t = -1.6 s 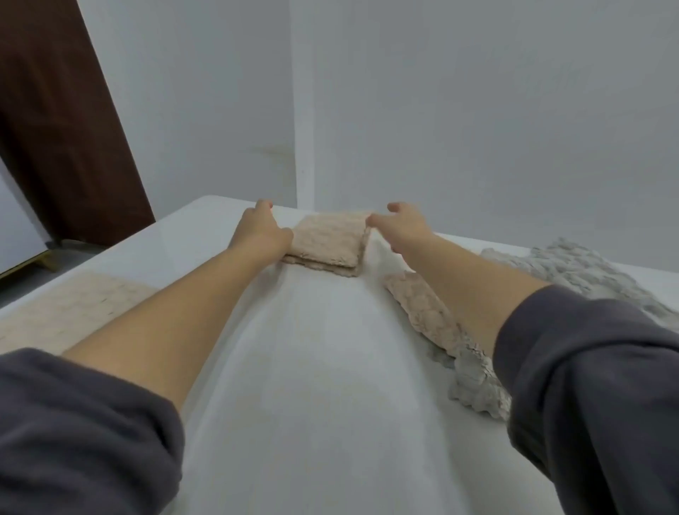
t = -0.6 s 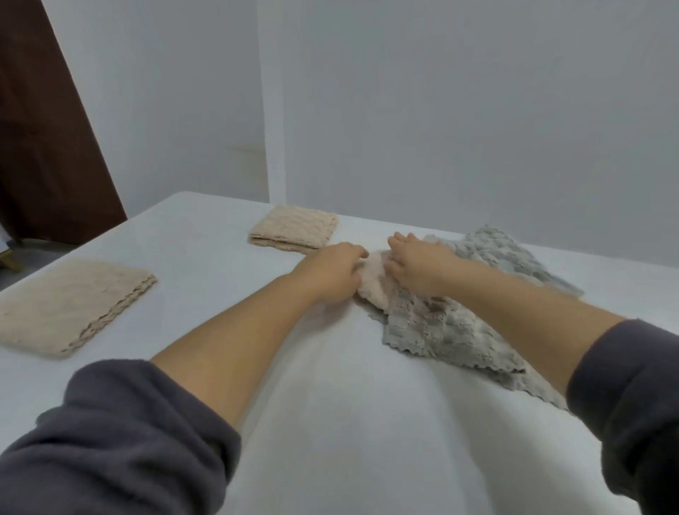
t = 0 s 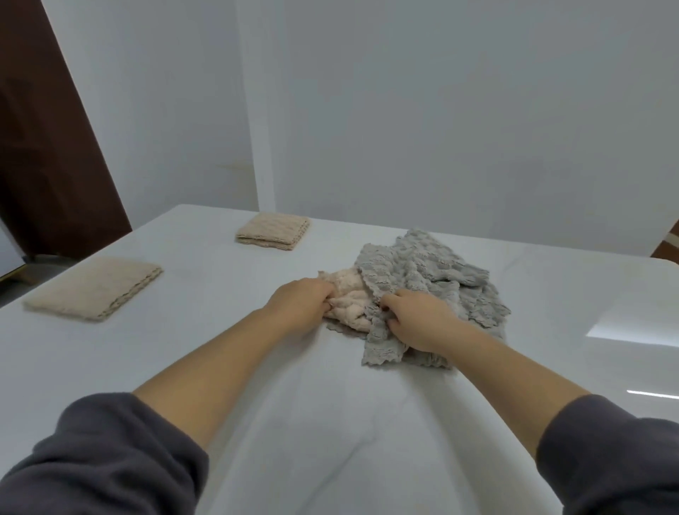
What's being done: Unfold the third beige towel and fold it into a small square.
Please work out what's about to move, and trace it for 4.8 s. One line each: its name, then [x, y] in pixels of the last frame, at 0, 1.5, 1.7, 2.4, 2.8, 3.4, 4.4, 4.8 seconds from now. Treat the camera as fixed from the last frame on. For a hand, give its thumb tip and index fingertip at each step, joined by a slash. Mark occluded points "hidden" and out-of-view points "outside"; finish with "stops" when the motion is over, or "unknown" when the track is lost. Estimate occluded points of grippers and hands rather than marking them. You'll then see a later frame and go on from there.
beige textured towel: [346, 298] [351, 381] [350, 398] [309, 415] [330, 418] [334, 395] stops
pile of gray towels: [430, 292] [505, 400] [505, 400] [505, 400] [468, 327] [529, 325] [533, 333] [533, 333]
left hand: [326, 297]/[324, 304] [352, 309]/[352, 314] [334, 327]/[303, 311] [296, 358]/[267, 376] [355, 369]/[337, 329] [369, 349]/[350, 312] [315, 316]/[299, 285] [315, 355]/[310, 320]
right hand: [390, 313]/[385, 305] [368, 284]/[371, 271] [380, 312]/[386, 311] [362, 330]/[368, 363] [394, 317]/[391, 304] [461, 314]/[464, 302] [380, 328]/[393, 303] [382, 329]/[393, 303]

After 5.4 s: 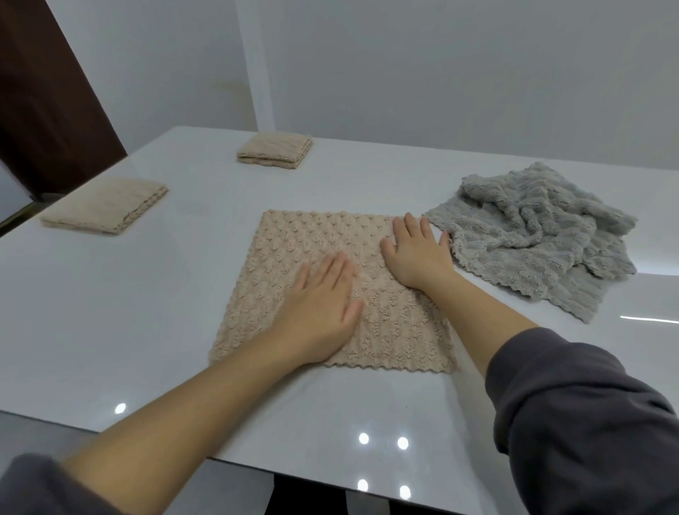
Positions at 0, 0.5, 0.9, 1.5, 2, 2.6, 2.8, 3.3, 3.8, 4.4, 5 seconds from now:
left hand: [360, 292]/[351, 251] [288, 288]/[282, 252] [285, 288]/[280, 252] [286, 288]/[281, 252] [286, 289]/[281, 253] [272, 292]/[254, 254] [314, 284]/[295, 237] [341, 303]/[318, 263] [275, 335]/[286, 285] [230, 349]/[237, 340] [222, 327]/[231, 330]
right hand: [387, 238]/[398, 215] [381, 229]/[393, 202] [320, 278]/[327, 245] [370, 269]/[390, 235] [313, 308]/[327, 267] [396, 311]/[410, 273] [379, 298]/[393, 256] [363, 304]/[381, 266] [406, 337]/[397, 288] [438, 370]/[427, 351] [441, 337]/[434, 338]

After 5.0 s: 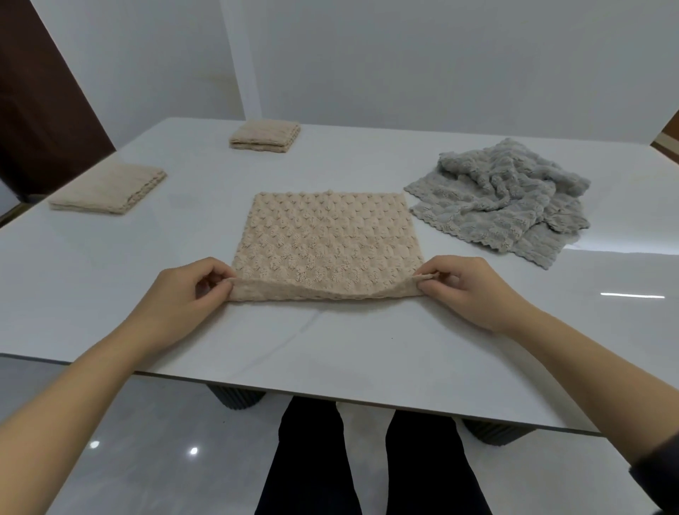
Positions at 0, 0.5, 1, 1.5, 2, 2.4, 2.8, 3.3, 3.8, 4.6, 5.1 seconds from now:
beige textured towel: [329, 246] [331, 228] [332, 222] [330, 224] [331, 205] [335, 207] [329, 226] stops
left hand: [228, 284]/[237, 285] [241, 204]/[247, 207] [256, 187]/[253, 195] [264, 198]/[267, 193] [258, 176]/[255, 176] [256, 160]/[252, 172] [256, 193]/[249, 192] [344, 213]/[331, 190] [286, 211]/[271, 192] stops
right hand: [420, 283]/[414, 283] [419, 205]/[422, 218] [403, 191]/[406, 196] [396, 201]/[394, 193] [408, 178]/[413, 179] [407, 169]/[396, 175] [395, 195]/[402, 194] [395, 195]/[400, 185] [394, 195]/[401, 185] [294, 212]/[306, 191] [342, 209]/[356, 189]

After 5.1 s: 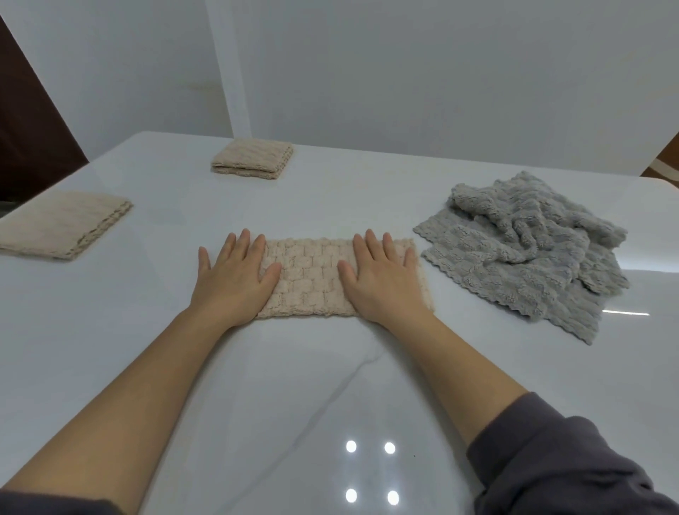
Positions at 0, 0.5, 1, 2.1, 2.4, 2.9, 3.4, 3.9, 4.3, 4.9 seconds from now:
left hand: [273, 261]/[259, 232] [279, 249]/[259, 213] [358, 253]/[351, 243] [244, 250]/[240, 246] [243, 250]/[240, 242] [244, 249]/[237, 246] [324, 260]/[322, 225] [323, 265]/[318, 237] [265, 264]/[253, 237] [205, 264]/[195, 272]
right hand: [344, 259]/[360, 231] [376, 261]/[394, 234] [376, 262]/[394, 236] [278, 226]/[283, 181] [292, 249]/[290, 204] [377, 252]/[388, 210] [346, 263]/[349, 229] [346, 269]/[361, 239] [389, 267]/[410, 241] [341, 261]/[351, 225]

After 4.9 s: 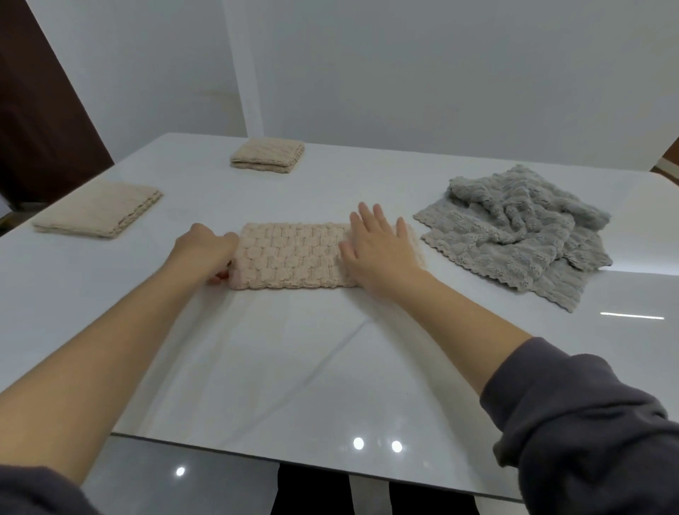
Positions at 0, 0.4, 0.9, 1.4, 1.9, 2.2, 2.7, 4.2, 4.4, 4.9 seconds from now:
beige textured towel: [327, 256] [330, 255] [320, 252] [317, 257] [317, 258] [316, 257] [316, 254] [371, 254] [365, 254] [374, 273]
left hand: [228, 240]/[219, 248] [265, 245]/[252, 250] [254, 228]/[249, 230] [232, 256]/[242, 255] [227, 260]/[231, 262] [238, 242]/[231, 262] [239, 216]/[239, 229] [362, 216]/[353, 199] [333, 215]/[332, 205] [317, 264]/[323, 263]
right hand: [346, 238]/[356, 208] [326, 248]/[341, 222] [310, 249]/[329, 223] [311, 251]/[328, 225] [311, 251]/[328, 224] [311, 251]/[328, 224] [315, 232]/[332, 206] [400, 247]/[405, 236] [391, 240]/[402, 210] [374, 238]/[377, 216]

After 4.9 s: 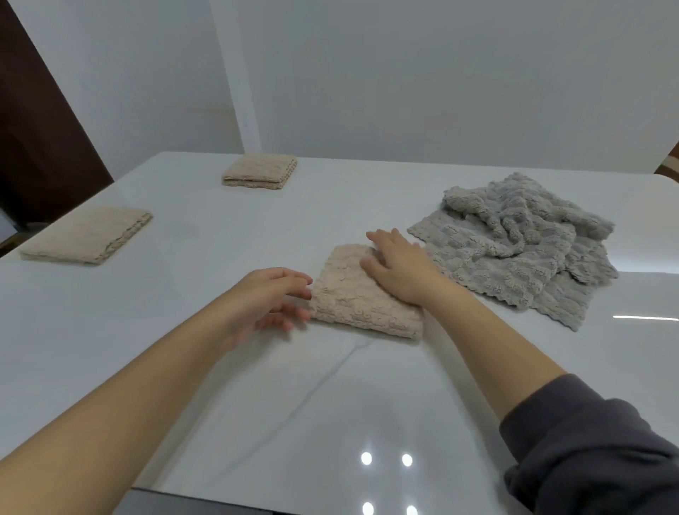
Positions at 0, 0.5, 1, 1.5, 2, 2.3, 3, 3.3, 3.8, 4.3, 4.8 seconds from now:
beige textured towel: [366, 292] [366, 296] [363, 293] [348, 292] [363, 305] stops
left hand: [304, 287]/[311, 285] [336, 288]/[321, 292] [339, 295]/[332, 297] [293, 290]/[287, 298] [354, 268]/[335, 244] [354, 267]/[335, 243] [355, 269]/[337, 244] [356, 268]/[337, 244] [356, 269]/[337, 244] [349, 268]/[335, 243] [270, 281]/[264, 233]
right hand: [364, 257]/[369, 232] [363, 263]/[366, 243] [360, 263]/[362, 243] [345, 262]/[345, 240] [416, 252]/[404, 249] [408, 275]/[404, 278] [385, 290]/[364, 277] [389, 296]/[368, 281] [398, 252]/[393, 233] [365, 277]/[372, 249] [396, 240]/[414, 271]

